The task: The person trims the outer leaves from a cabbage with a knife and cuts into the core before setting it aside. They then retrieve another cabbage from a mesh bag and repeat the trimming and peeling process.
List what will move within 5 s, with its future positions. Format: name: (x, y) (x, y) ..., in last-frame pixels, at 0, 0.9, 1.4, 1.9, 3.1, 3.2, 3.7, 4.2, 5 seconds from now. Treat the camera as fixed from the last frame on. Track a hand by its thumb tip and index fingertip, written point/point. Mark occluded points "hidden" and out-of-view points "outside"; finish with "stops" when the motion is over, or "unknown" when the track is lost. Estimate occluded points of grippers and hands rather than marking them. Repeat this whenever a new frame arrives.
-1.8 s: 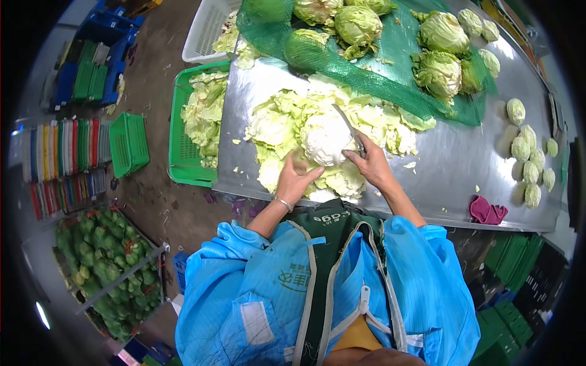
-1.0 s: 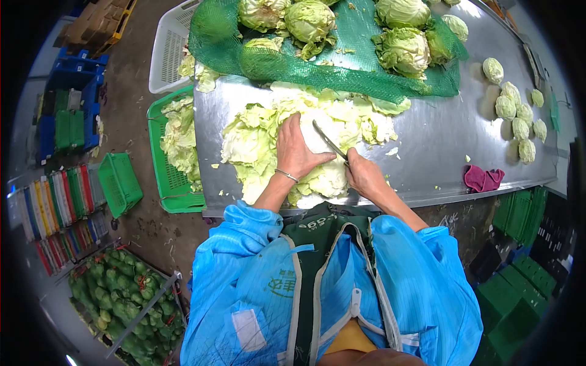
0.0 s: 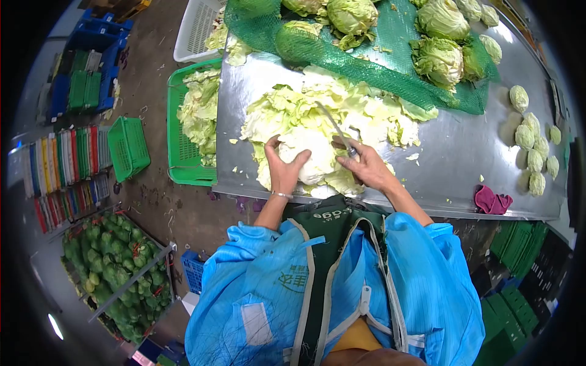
curved knife with wooden handle: (340, 134) (381, 101) (361, 119) (358, 152) (345, 141) (341, 142) (371, 112) (398, 108) (415, 134)
pale white cabbage: (308, 153) (311, 157) (292, 156) (299, 134) (328, 161) (330, 158) (335, 157) (301, 164) (293, 151)
left hand: (312, 155)/(279, 136) (280, 140)/(296, 132) (258, 136)/(284, 122) (264, 127)/(288, 115) (309, 137)/(320, 139) (313, 138)/(320, 141) (314, 139)/(321, 141) (270, 146)/(298, 131) (284, 129)/(313, 119)
right hand: (340, 158)/(338, 141) (363, 126)/(362, 117) (346, 169)/(345, 151) (350, 207)/(347, 188) (333, 159)/(340, 124) (338, 164)/(349, 129) (372, 127)/(370, 120) (383, 131)/(396, 107) (389, 154)/(388, 139)

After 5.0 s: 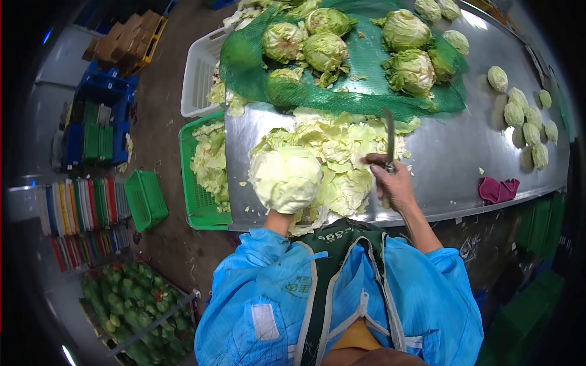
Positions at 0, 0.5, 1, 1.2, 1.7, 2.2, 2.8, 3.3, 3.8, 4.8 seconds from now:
curved knife with wooden handle: (391, 144) (389, 153) (386, 157) (404, 169) (502, 176) (482, 148) (412, 190) (432, 175) (432, 87) (369, 169)
pale white cabbage: (286, 178) (370, 161) (365, 158) (398, 153) (509, 159) (531, 152) stops
large green cabbage with browned leaves: (410, 72) (410, 72) (410, 72) (410, 72) (410, 72) (410, 72) (410, 72) (416, 72) (404, 82) (327, 171)
pile of loose cabbage leaves: (291, 145) (291, 145) (291, 145) (291, 145) (305, 163) (277, 165) (208, 148) stops
left hand: (281, 165)/(305, 153) (339, 169)/(341, 130) (290, 142)/(308, 138) (323, 139)/(321, 137) (367, 205)/(361, 171) (335, 197)/(332, 165) (271, 82)/(264, 67) (425, 77)/(404, 48) (407, 85)/(389, 64) (336, 186)/(305, 161)
right hand: (371, 167)/(370, 155) (391, 170)/(371, 155) (382, 165)/(367, 165) (412, 157)/(397, 162) (516, 169)/(507, 165) (480, 138)/(477, 138) (412, 181)/(412, 184) (419, 180)/(417, 184) (422, 88)/(421, 89) (360, 175)/(368, 167)

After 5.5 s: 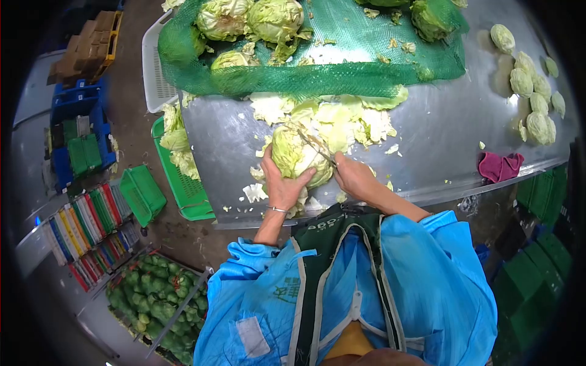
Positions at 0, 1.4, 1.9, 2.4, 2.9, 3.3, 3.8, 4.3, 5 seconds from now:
curved knife with wooden handle: (318, 149) (323, 142) (304, 152) (331, 137) (301, 149) (316, 140) (301, 122) (309, 131) (320, 146)
large green cabbage with browned leaves: (299, 154) (287, 162) (295, 162) (300, 159) (295, 162) (289, 161) (300, 163) (301, 170) (299, 181)
left hand: (313, 170)/(271, 145) (288, 190)/(254, 165) (291, 178)/(269, 172) (292, 178)/(269, 174) (290, 175)/(269, 161) (290, 177)/(259, 167) (299, 180)/(270, 154) (294, 180)/(267, 171) (309, 192)/(261, 186)
right hand: (338, 170)/(340, 162) (332, 167)/(333, 158) (312, 170)/(316, 140) (332, 150)/(335, 136) (302, 160)/(295, 135) (327, 159)/(327, 142) (305, 139)/(307, 127) (322, 175)/(315, 147) (332, 163)/(333, 148)

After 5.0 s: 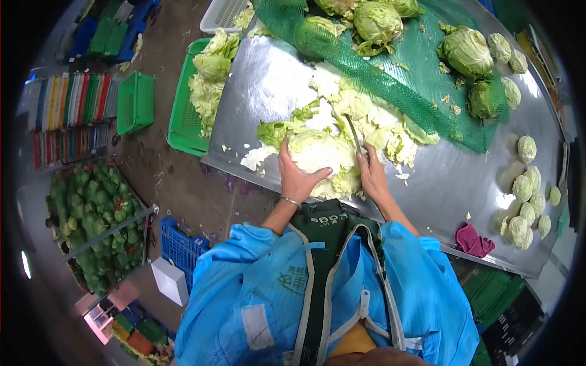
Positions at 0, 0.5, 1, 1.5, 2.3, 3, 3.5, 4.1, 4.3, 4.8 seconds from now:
curved knife with wooden handle: (355, 136) (345, 127) (351, 111) (357, 97) (327, 125) (355, 116) (323, 141) (378, 115) (367, 101) (349, 114)
large green cabbage with browned leaves: (316, 157) (323, 147) (322, 145) (324, 140) (309, 148) (286, 153) (289, 150) (308, 145) (303, 149) (300, 138)
left hand: (327, 168)/(285, 140) (336, 165)/(297, 120) (331, 166)/(295, 133) (326, 163)/(302, 121) (322, 170)/(298, 128) (292, 178)/(265, 137) (295, 171)/(270, 132) (273, 138)/(301, 126) (275, 138)/(309, 126) (273, 133)/(310, 128)
right hand: (359, 156)/(363, 145) (345, 134)/(348, 121) (357, 147)/(362, 124) (361, 109)/(362, 99) (317, 145)/(334, 112) (346, 132)/(355, 122) (318, 156)/(317, 137) (358, 140)/(369, 114) (351, 128)/(357, 117) (335, 151)/(342, 132)

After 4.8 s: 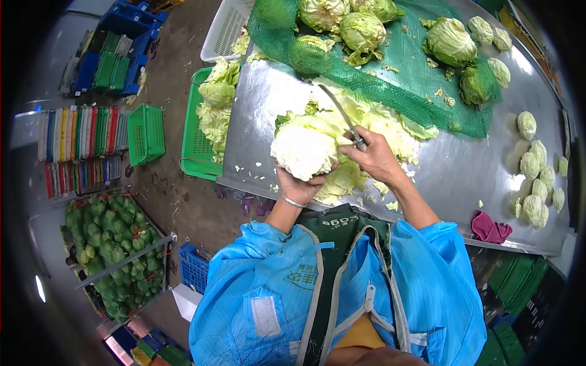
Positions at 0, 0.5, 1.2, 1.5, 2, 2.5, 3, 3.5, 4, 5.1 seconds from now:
curved knife with wooden handle: (346, 120) (357, 119) (358, 130) (392, 105) (372, 123) (398, 122) (360, 137) (396, 143) (475, 151) (463, 205)
large green cabbage with browned leaves: (305, 148) (312, 141) (325, 158) (327, 166) (331, 152) (335, 152) (346, 144) (393, 149) (436, 142) (514, 124)
left hand: (281, 146)/(314, 138) (280, 143)/(308, 135) (293, 150)/(317, 138) (298, 157)/(320, 144) (326, 173)/(309, 125) (338, 180)/(321, 127) (338, 173)/(332, 125) (373, 166)/(380, 116) (415, 110)/(426, 120) (466, 172)/(469, 152)
right hand: (338, 155)/(342, 138) (340, 146)/(345, 129) (351, 153)/(352, 143) (376, 134)/(380, 124) (351, 154)/(355, 136) (373, 142)/(374, 135) (356, 167)/(356, 159) (389, 177)/(388, 171) (460, 158)/(457, 145) (455, 200)/(452, 198)

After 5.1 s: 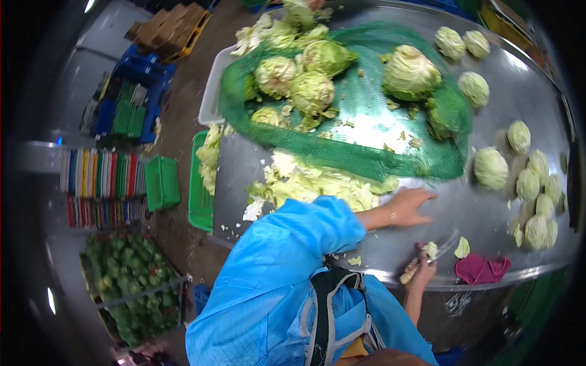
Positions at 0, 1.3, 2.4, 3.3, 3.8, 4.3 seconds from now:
curved knife with wooden handle: (434, 254) (372, 231) (296, 229) (295, 214) (285, 202) (278, 203)
round green cabbage with ragged leaves: (312, 92) (306, 113) (281, 219) (276, 223) (276, 218) (277, 218)
left hand: (427, 223)/(433, 199) (304, 104)/(300, 89) (282, 225)/(260, 203) (262, 233)/(249, 215) (271, 220)/(256, 207) (268, 224)/(260, 209)
right hand: (423, 251)/(423, 248) (352, 244)/(354, 245) (294, 242)/(301, 237) (295, 232)/(300, 223) (289, 213)/(301, 210) (277, 219)/(287, 202)

